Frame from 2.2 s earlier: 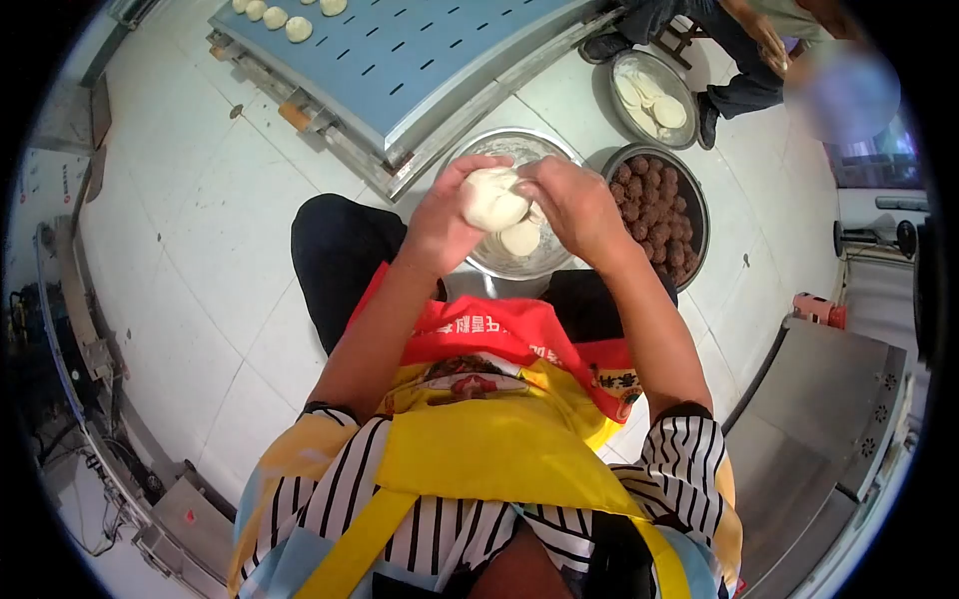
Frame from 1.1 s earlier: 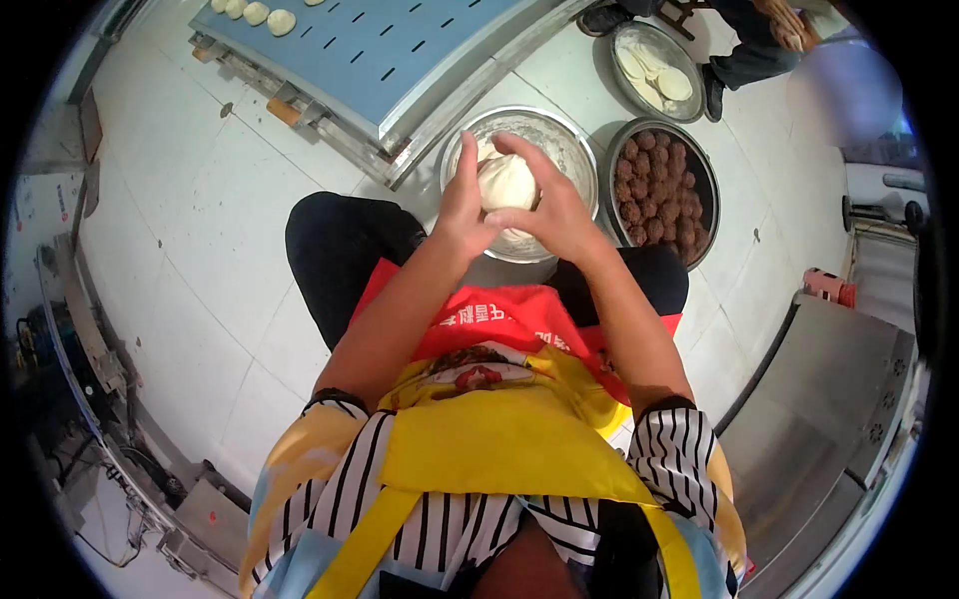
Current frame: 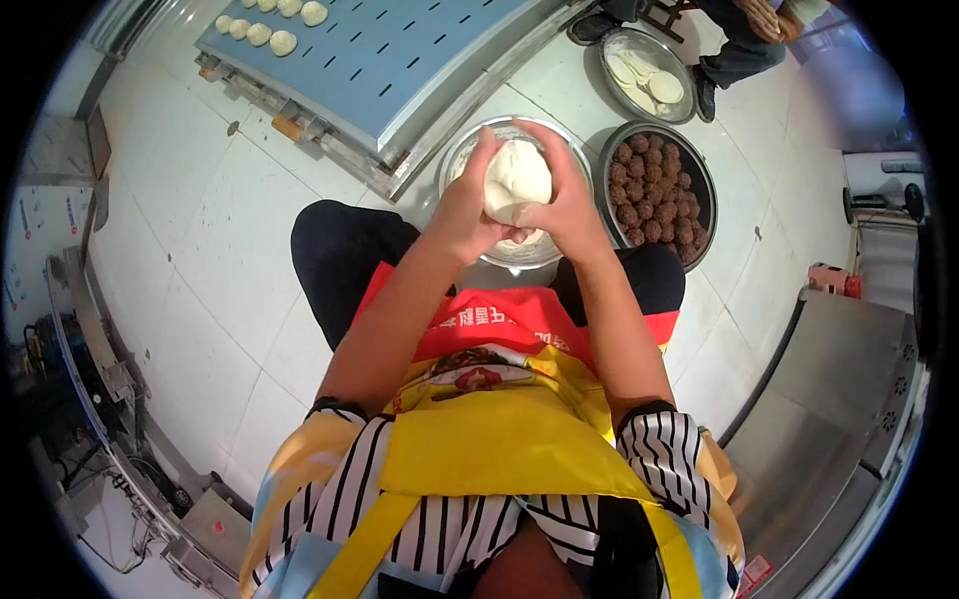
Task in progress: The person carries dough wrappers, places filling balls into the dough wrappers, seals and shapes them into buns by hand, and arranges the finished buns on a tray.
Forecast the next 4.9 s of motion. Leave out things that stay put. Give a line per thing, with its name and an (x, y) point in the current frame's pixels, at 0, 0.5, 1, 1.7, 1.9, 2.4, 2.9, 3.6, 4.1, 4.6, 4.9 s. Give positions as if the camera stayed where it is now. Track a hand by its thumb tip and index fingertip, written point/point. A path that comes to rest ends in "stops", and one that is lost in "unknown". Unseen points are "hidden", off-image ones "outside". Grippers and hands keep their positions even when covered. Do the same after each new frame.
white stuffed bun: (517, 180) (513, 171) (497, 175) (459, 192) (455, 206) (473, 163) (409, 161) (384, 165) (378, 83) (375, 89) (375, 93)
left hand: (478, 132)/(535, 160) (473, 130)/(529, 162) (451, 131)/(512, 152) (416, 143)/(477, 157) (417, 157)/(481, 170) (425, 128)/(474, 132) (369, 119)/(427, 117) (337, 131)/(390, 128) (375, 132)/(374, 122) (373, 145)/(369, 131) (376, 144)/(372, 130)
right hand: (498, 198)/(519, 143) (477, 198)/(503, 152) (468, 194)/(489, 138) (415, 218)/(438, 151) (411, 242)/(424, 166) (464, 198)/(445, 120) (422, 198)/(390, 133) (384, 185)/(352, 141) (382, 87)/(366, 71) (379, 95)/(362, 83) (383, 99)/(367, 89)

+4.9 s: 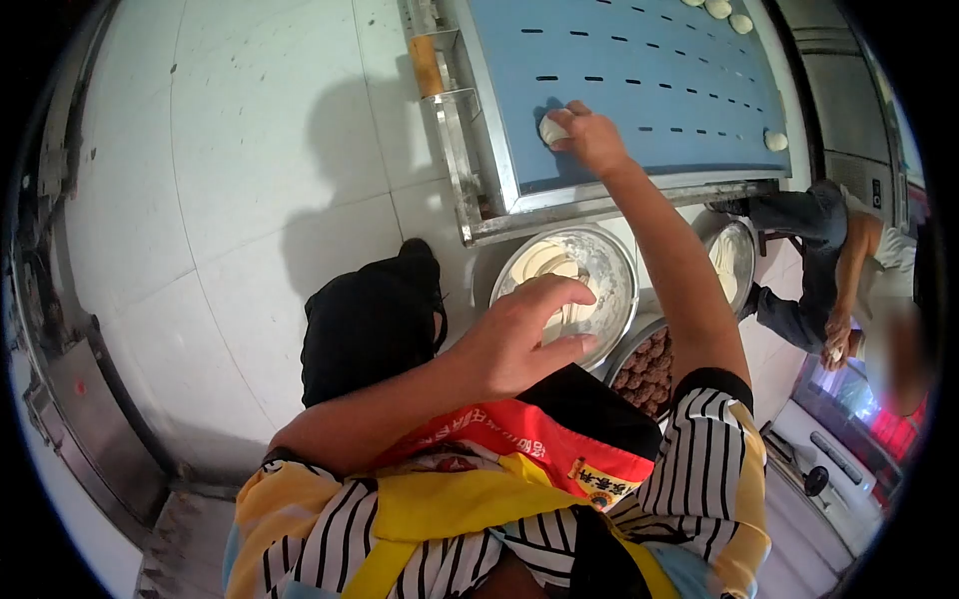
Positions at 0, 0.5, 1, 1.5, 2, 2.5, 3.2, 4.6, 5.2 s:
round white dough wrapper: hidden hidden hidden (585, 295) (581, 295) (654, 324) (637, 351) (608, 433) (618, 437)
brown filling ball: hidden hidden hidden hidden hidden hidden (628, 418) (618, 436) (622, 432)
left hand: (586, 343)/(588, 303) (596, 356)/(596, 317) (638, 352)/(642, 321) (620, 299)/(624, 284) (623, 318)/(628, 305) (644, 325)/(629, 313) (642, 317)/(660, 326) (623, 446)/(635, 417) (631, 445)/(640, 411)
right hand: (558, 147)/(552, 116) (543, 138)/(561, 106) (722, 173)/(753, 158) (587, 303)/(595, 304) (588, 297)/(589, 301) (676, 341)/(674, 325) (629, 415)/(638, 420) (639, 413)/(633, 406) (651, 422)/(652, 420)

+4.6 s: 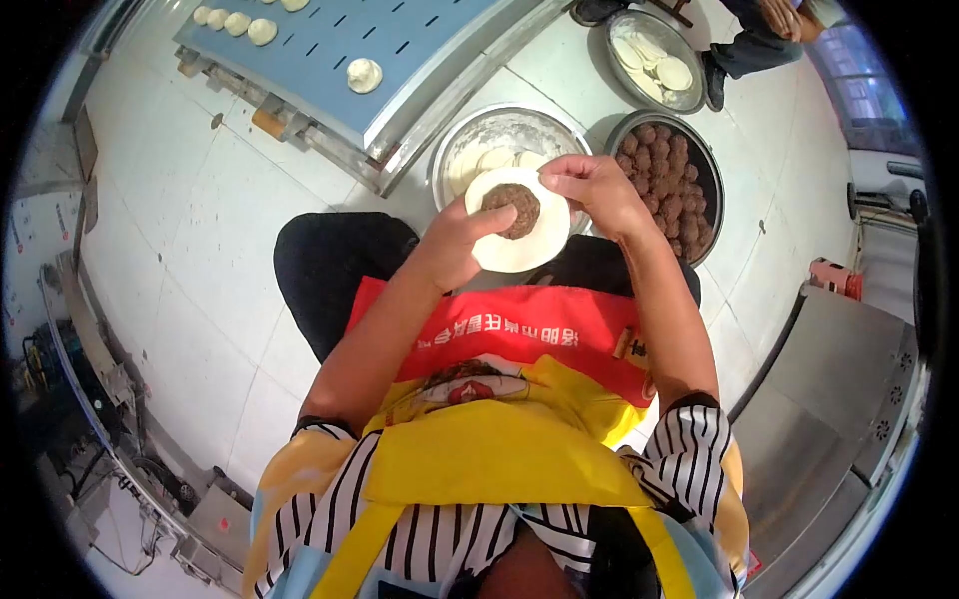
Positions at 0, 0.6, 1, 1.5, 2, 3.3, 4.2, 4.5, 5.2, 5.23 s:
round white dough wrapper: (517, 220) (522, 214) (517, 205) (515, 213) (504, 213) (494, 219) (496, 218) (499, 206) stops
brown filling ball: (511, 210) (519, 206) (517, 201) (515, 208) (502, 209) (493, 225) (495, 215) (500, 206) stops
left hand: (512, 212)/(525, 184) (529, 207)/(525, 175) (522, 197)/(514, 172) (516, 205)/(510, 179) (502, 198)/(494, 171) (495, 205)/(499, 184) (502, 215)/(511, 192) (493, 200)/(494, 176) stops
right hand: (543, 182)/(539, 184) (544, 174)/(548, 173) (545, 176)/(545, 173) (538, 197)/(542, 191) (524, 201)/(528, 193) (505, 216)/(506, 210) (512, 216)/(520, 211) (518, 205)/(525, 194) (502, 209)/(514, 196) (500, 211)/(512, 193)

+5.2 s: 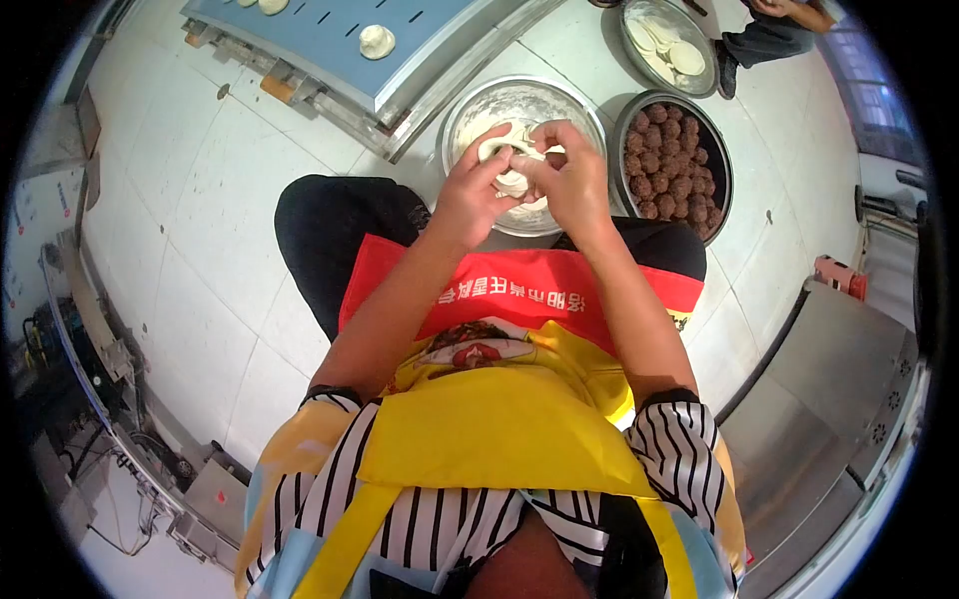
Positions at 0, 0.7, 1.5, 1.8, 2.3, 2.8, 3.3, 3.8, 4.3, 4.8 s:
round white dough wrapper: (511, 162) (509, 179) (499, 200) (500, 176) (487, 205) (494, 189) (512, 186) (515, 177) (513, 172) (504, 166)
left hand: (501, 151)/(509, 129) (491, 142)/(521, 149) (480, 131)/(524, 172) (455, 138)/(508, 144) (483, 130)/(517, 176) (480, 119)/(519, 163) (501, 124)/(532, 150) (490, 111)/(526, 132) (489, 133)/(512, 124) (467, 114)/(512, 126)
right hand: (514, 166)/(526, 148) (528, 167)/(534, 158) (511, 188)/(506, 184) (519, 163)/(519, 159) (505, 203)/(502, 187) (504, 184)/(509, 161) (488, 174)/(508, 145) (497, 161)/(500, 151) (481, 174)/(493, 130) (471, 168)/(473, 126)

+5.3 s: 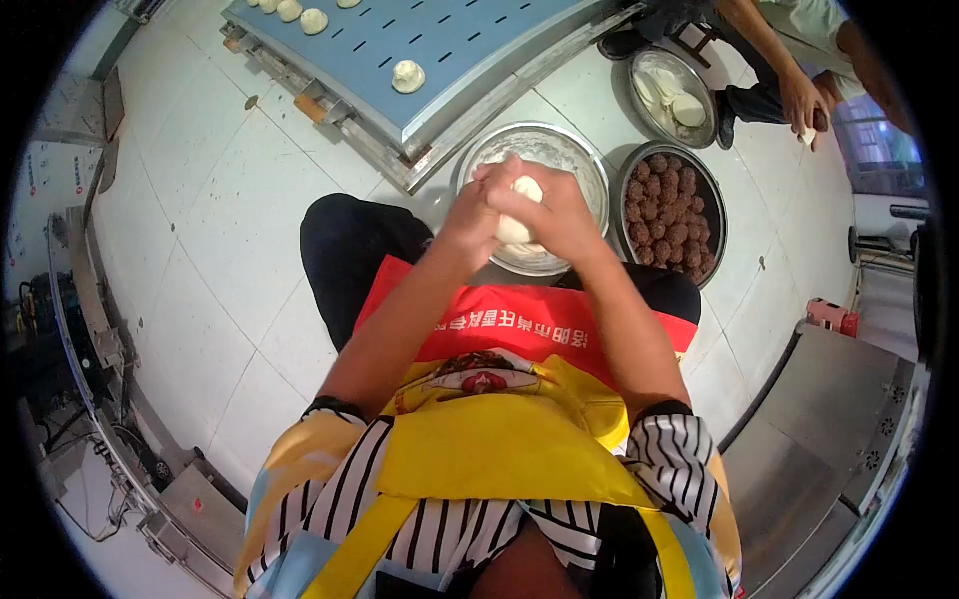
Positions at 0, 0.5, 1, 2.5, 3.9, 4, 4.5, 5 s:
round white dough wrapper: (518, 208) (517, 198) (519, 192) (507, 198) (511, 194) (509, 179) (502, 190) (534, 190)
left hand: (499, 155)/(531, 173) (492, 151)/(523, 163) (482, 152)/(516, 155) (485, 150)/(518, 169) (509, 214)/(529, 204) (515, 204)/(533, 192) (473, 154)/(514, 155) (498, 141)/(544, 174)
right hand: (489, 201)/(493, 181) (490, 189)/(487, 177) (490, 179)/(496, 166) (484, 177)/(487, 159) (523, 171)/(530, 188) (546, 137)/(543, 154) (509, 211)/(515, 150) (503, 216)/(526, 161)

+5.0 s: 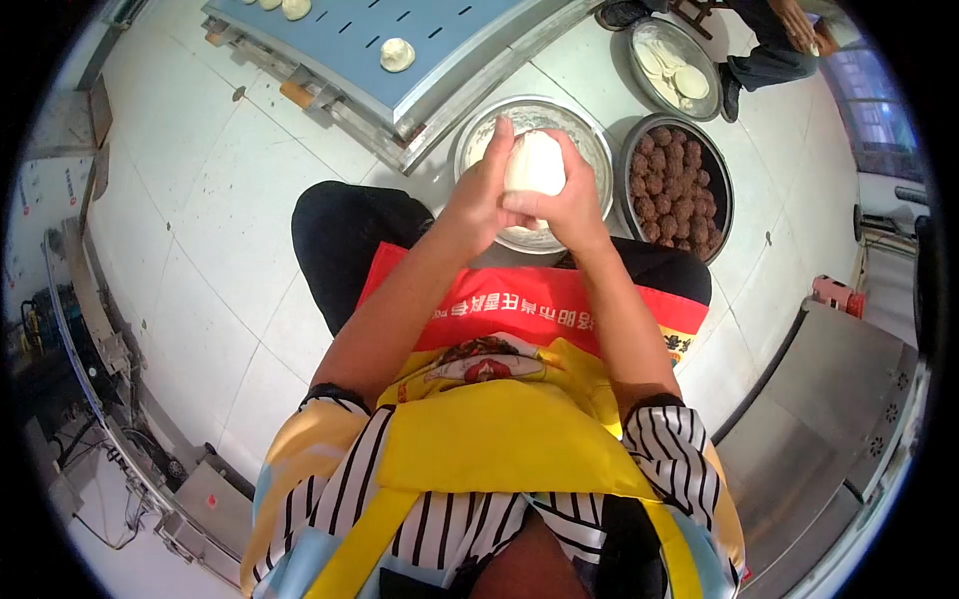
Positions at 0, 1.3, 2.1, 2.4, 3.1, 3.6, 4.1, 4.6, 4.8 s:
round white dough wrapper: (535, 171) (525, 164) (507, 172) (505, 179) (488, 153) (441, 16) (436, 21) stops
left hand: (493, 119)/(545, 153) (483, 110)/(539, 142) (476, 142)/(510, 133) (502, 177)/(517, 140) (445, 99)/(503, 115) (456, 96)/(460, 85) (448, 89)/(456, 85) (450, 99)/(456, 94) (446, 98)/(454, 96)
right hand: (502, 200)/(525, 139) (486, 187)/(515, 132) (480, 196)/(495, 124) (486, 209)/(486, 137) (496, 187)/(467, 130) (446, 20)/(436, 4) (444, 27)/(425, 16) (439, 32)/(423, 13) (440, 34)/(426, 17)

